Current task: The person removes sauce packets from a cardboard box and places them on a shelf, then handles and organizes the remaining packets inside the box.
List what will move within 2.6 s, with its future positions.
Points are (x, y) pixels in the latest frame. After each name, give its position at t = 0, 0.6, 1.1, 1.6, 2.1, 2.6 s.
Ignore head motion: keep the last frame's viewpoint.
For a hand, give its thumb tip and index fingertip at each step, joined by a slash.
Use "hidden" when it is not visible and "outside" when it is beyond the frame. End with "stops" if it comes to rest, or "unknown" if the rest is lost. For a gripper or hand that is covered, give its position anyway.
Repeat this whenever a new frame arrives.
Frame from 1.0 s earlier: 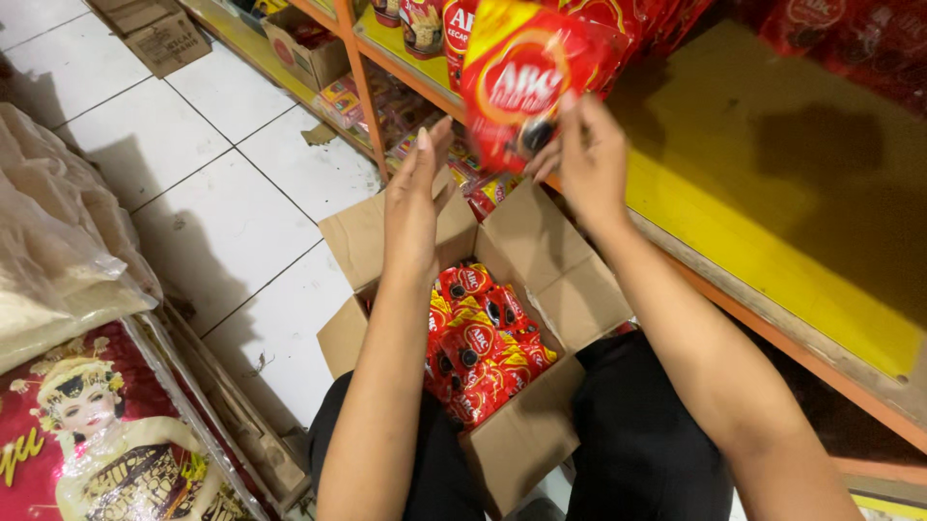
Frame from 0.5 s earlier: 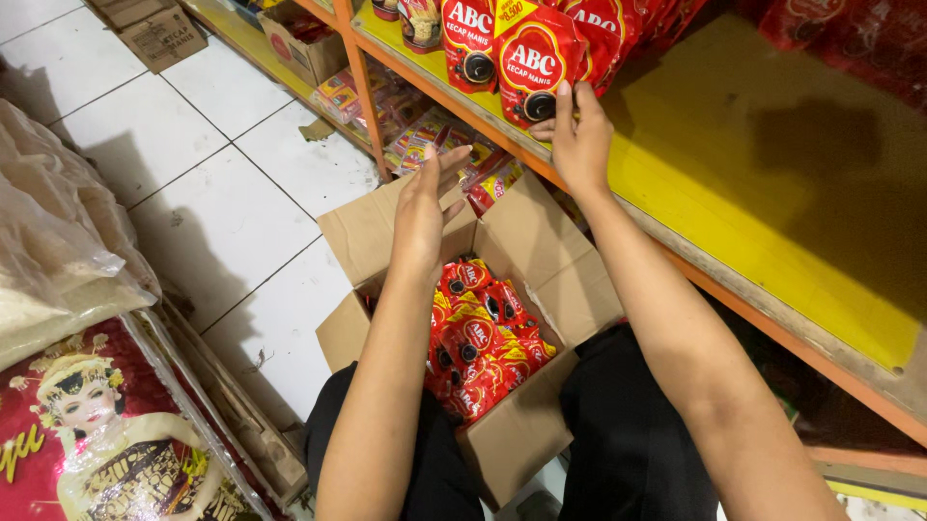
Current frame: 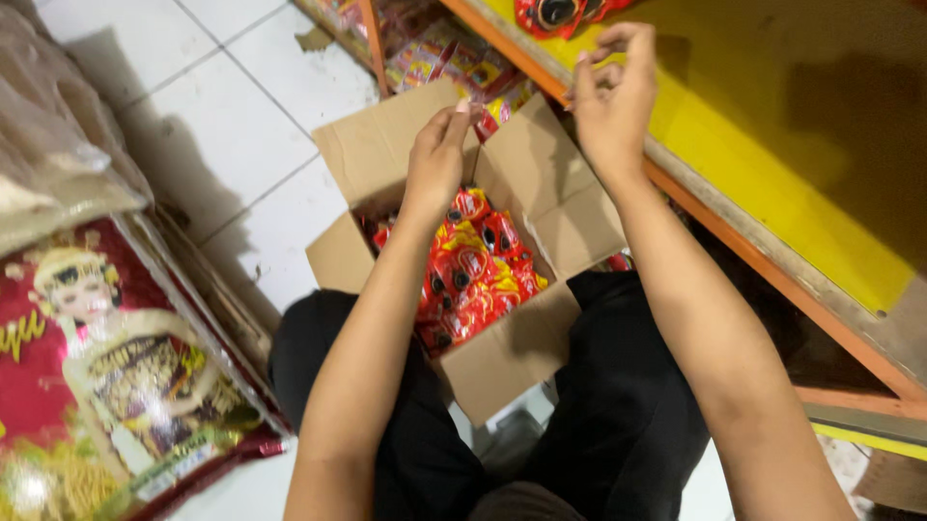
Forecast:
red ABC sauce packet: hidden (471, 270) (436, 236) (446, 213) stops
left hand: (465, 102)/(479, 101) (415, 279)/(385, 247) (408, 268)/(383, 242) (406, 269)/(382, 238) (408, 273)/(382, 238) (410, 274)/(392, 233)
right hand: (582, 56)/(602, 38) (503, 274)/(503, 257) (449, 307)/(424, 267) (472, 255)/(472, 219) (449, 266)/(441, 227) (448, 278)/(449, 248)

